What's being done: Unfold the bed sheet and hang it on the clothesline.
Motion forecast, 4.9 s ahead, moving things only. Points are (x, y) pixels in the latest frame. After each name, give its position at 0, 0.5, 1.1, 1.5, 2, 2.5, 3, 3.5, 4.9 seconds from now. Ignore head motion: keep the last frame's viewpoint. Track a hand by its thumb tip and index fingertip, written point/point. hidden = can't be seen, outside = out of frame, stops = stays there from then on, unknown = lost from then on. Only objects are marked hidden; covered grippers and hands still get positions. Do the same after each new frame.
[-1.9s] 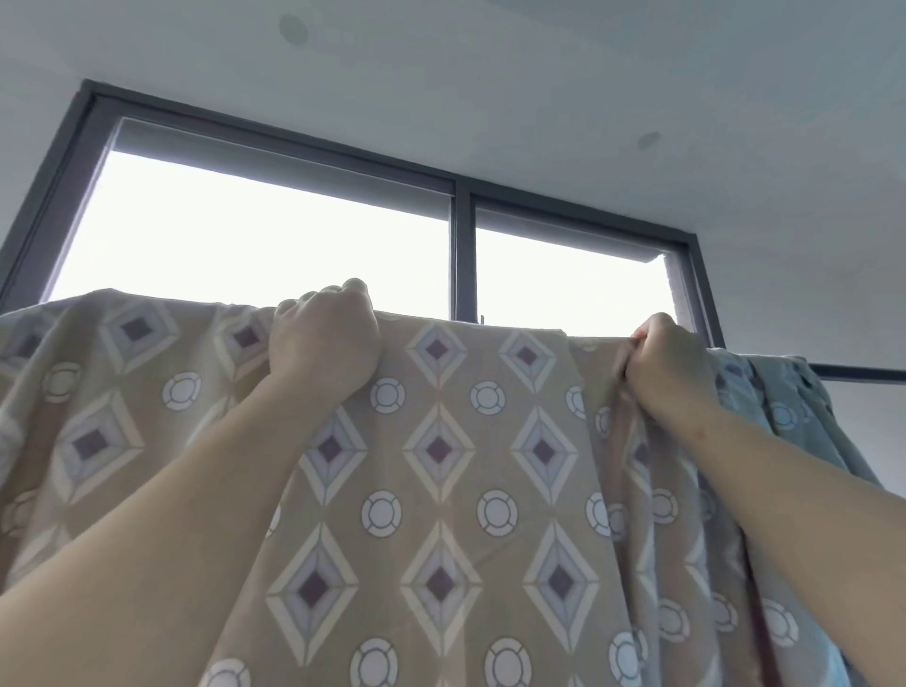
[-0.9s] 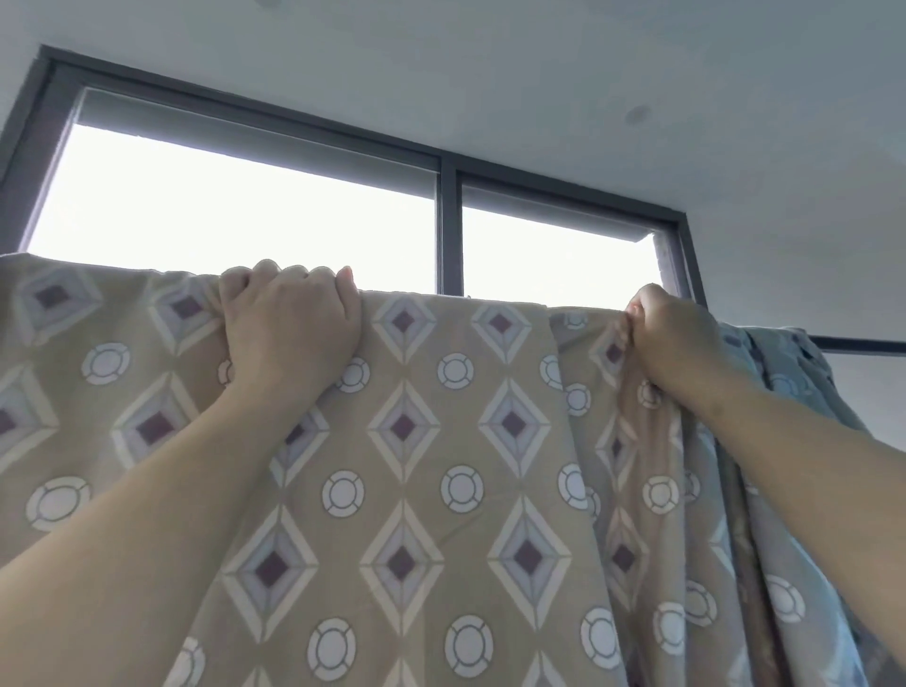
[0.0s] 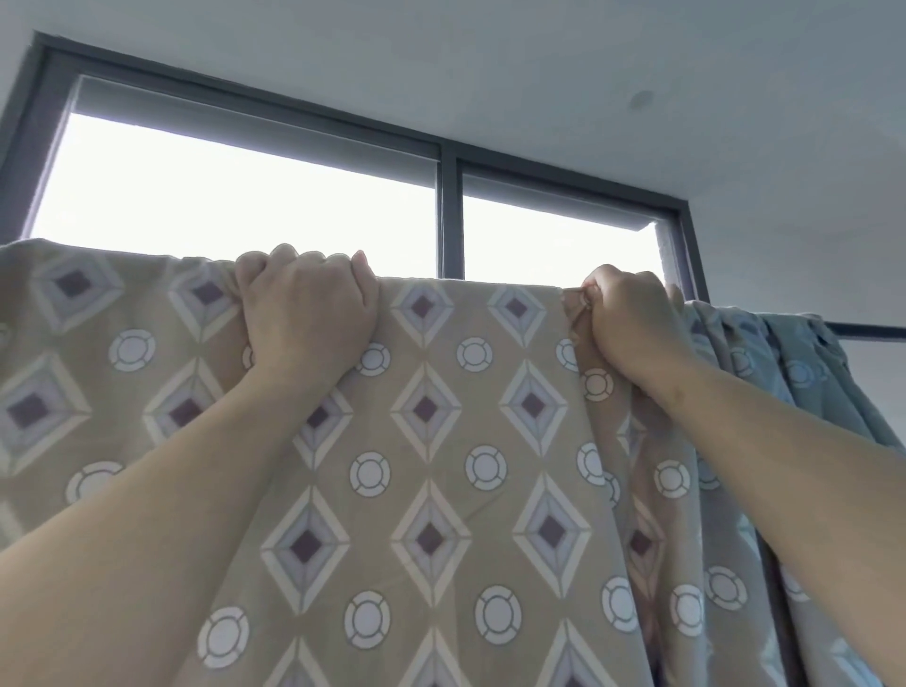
beige diamond-patterned bed sheet: (446, 475) (446, 473) (491, 478) (481, 480) (536, 479) (608, 464) (615, 466) (587, 468) (579, 470)
left hand: (346, 248)/(331, 306) (314, 245)/(298, 306) (448, 266)/(416, 314) (427, 264)/(400, 318) (558, 260)/(527, 292) (646, 272)/(607, 303) (637, 270)/(602, 308) (625, 276)/(579, 312) (577, 267)/(564, 283)
right hand: (608, 285)/(588, 293) (687, 285)/(675, 295) (623, 293)/(599, 300) (598, 293)/(579, 305) (659, 283)/(647, 309) (712, 299)/(676, 305) (685, 291)/(656, 301) (710, 288)/(682, 303) (725, 319)/(703, 301)

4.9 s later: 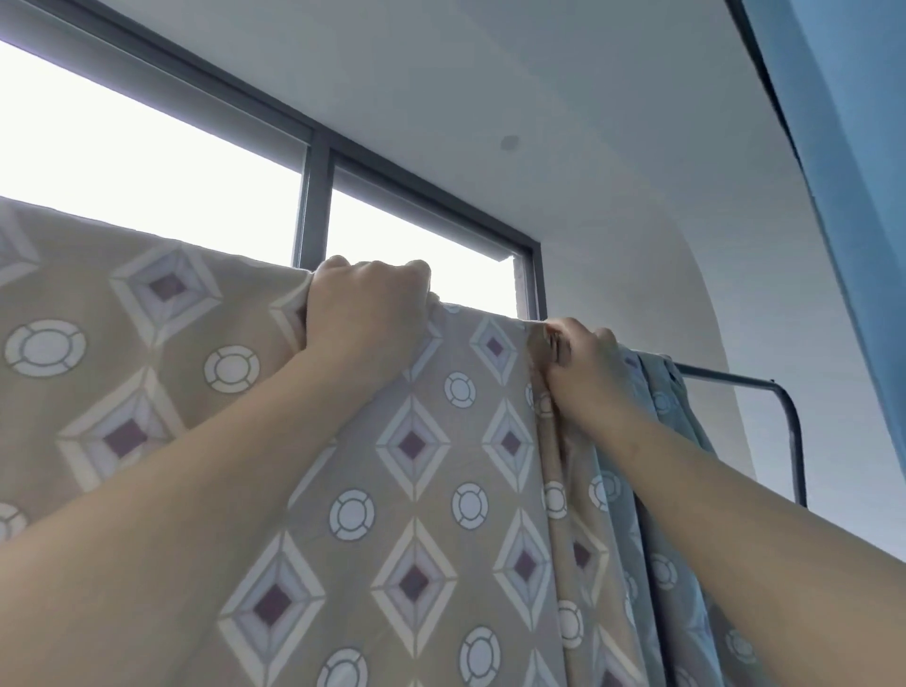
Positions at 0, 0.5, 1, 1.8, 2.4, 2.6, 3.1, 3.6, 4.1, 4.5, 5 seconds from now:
beige diamond-patterned bed sheet: (403, 489) (400, 513) (401, 538) (437, 527) (426, 483) (419, 481) (340, 477) (337, 479) (339, 485) (362, 477) (376, 485)
left hand: (420, 268)/(407, 283) (472, 367)/(449, 321) (487, 497)/(480, 492) (552, 380)/(496, 350) (485, 305)/(476, 326) (418, 273)/(424, 283) (318, 263)/(293, 284) (332, 255)/(293, 302) (328, 259)/(300, 308) (374, 263)/(357, 314) (358, 256)/(351, 309)
right hand: (552, 342)/(536, 323) (556, 379)/(563, 383) (571, 399)/(565, 395) (521, 373)/(495, 350) (491, 320)/(480, 319) (495, 315)/(483, 334) (495, 307)/(475, 311) (487, 315)/(466, 330) (454, 310)/(446, 344) (471, 306)/(457, 321) (552, 320)/(545, 329)

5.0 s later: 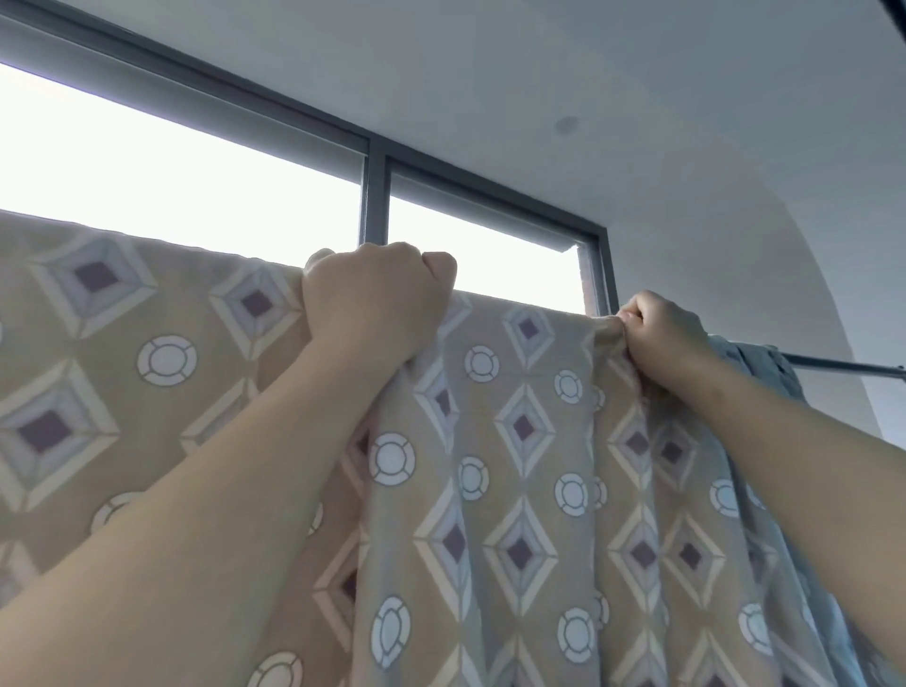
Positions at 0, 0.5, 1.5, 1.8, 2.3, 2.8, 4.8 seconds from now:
beige diamond-patterned bed sheet: (439, 489) (444, 494) (419, 488) (402, 491) (423, 495) (485, 499) (554, 479)
left hand: (407, 248)/(402, 304) (413, 243)/(395, 301) (392, 249)/(364, 284) (350, 249)/(311, 301) (440, 250)/(405, 285) (534, 281)/(514, 300) unknown
right hand: (626, 304)/(618, 315) (593, 297)/(579, 314) (526, 293)/(526, 322) (512, 292)/(519, 326) (479, 281)/(469, 318) (574, 307)/(561, 290) (651, 296)/(653, 337)

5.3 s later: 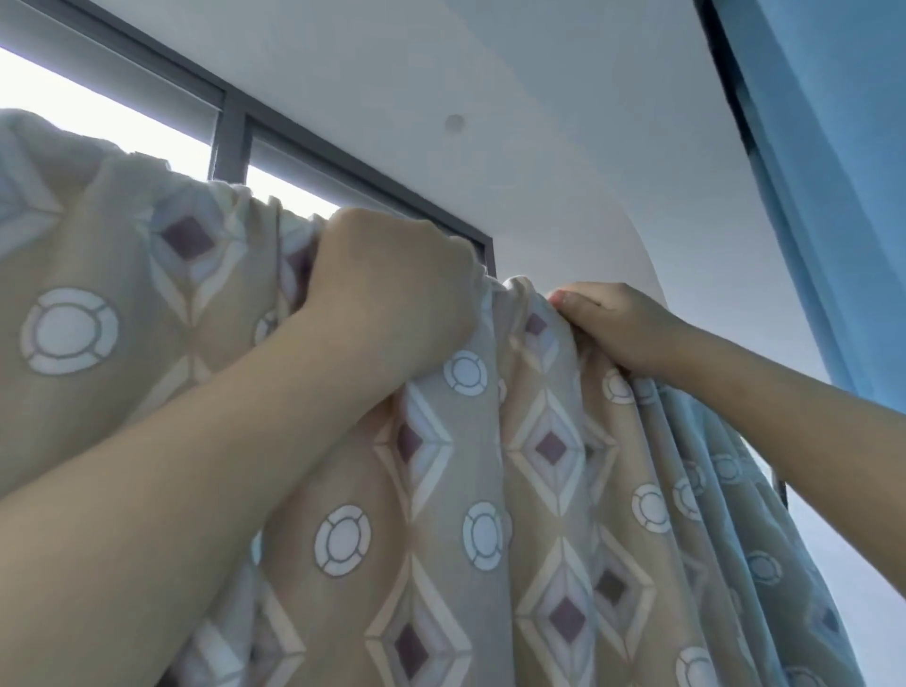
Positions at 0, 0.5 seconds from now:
right hand: (546, 289)/(566, 332) (486, 288)/(469, 313)

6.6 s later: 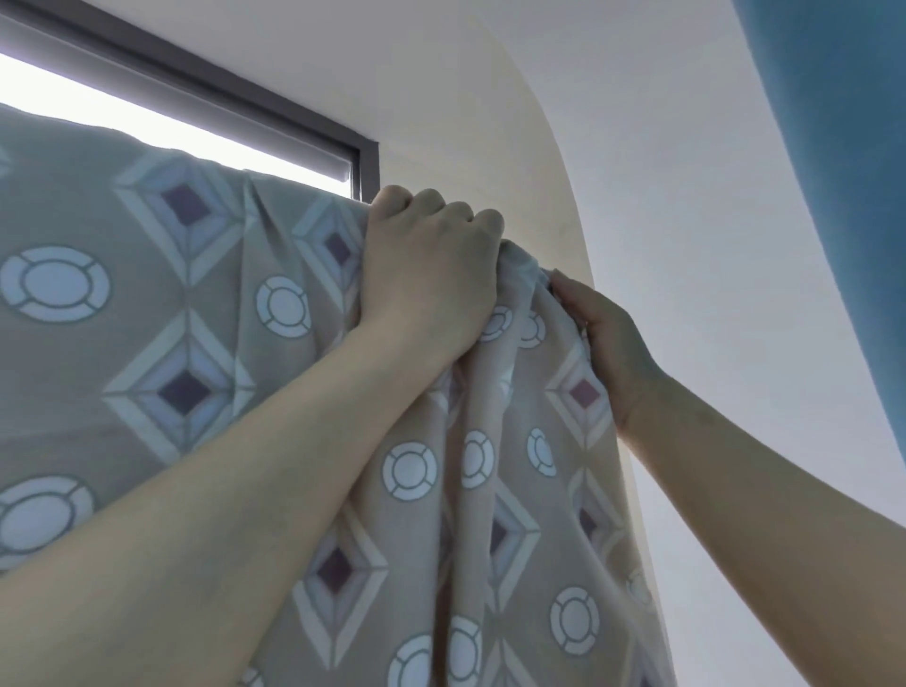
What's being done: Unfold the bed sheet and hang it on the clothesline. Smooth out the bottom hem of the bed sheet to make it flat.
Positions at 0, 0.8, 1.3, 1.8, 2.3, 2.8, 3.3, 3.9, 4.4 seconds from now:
beige diamond-patterned bed sheet: (411, 475) (433, 452) (386, 443) (407, 458) (401, 478) (404, 489) (420, 502) (417, 498) (438, 511)
left hand: (455, 259)/(456, 271) (546, 223)/(537, 249) (549, 235)/(523, 254) (563, 256)/(551, 262) (561, 266)/(547, 275) (596, 295)/(568, 288) (605, 308)/(587, 316) (604, 313)/(581, 318) (607, 317)/(583, 319)
right hand: (535, 275)/(509, 296) (634, 263)/(641, 276) (606, 292)/(629, 268) (630, 314)/(648, 303) (634, 336)/(664, 330) (646, 351)/(673, 335) (631, 346)/(653, 359) (659, 346)/(657, 336) (671, 348)/(667, 336)

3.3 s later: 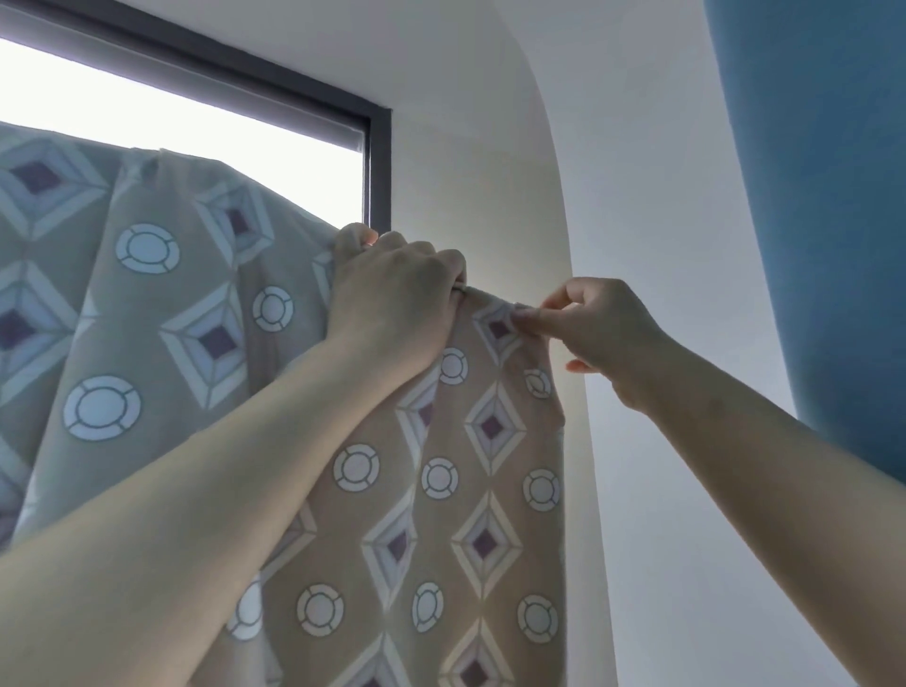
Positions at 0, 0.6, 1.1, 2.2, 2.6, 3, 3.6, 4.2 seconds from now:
beige diamond-patterned bed sheet: (354, 467) (350, 464) (374, 479) outside stops
left hand: (461, 259)/(456, 270) (456, 265)/(445, 272) (462, 269)/(451, 274) outside outside outside outside outside
right hand: (505, 305)/(535, 320) (540, 305)/(548, 294) (581, 310)/(584, 296) outside outside outside outside outside

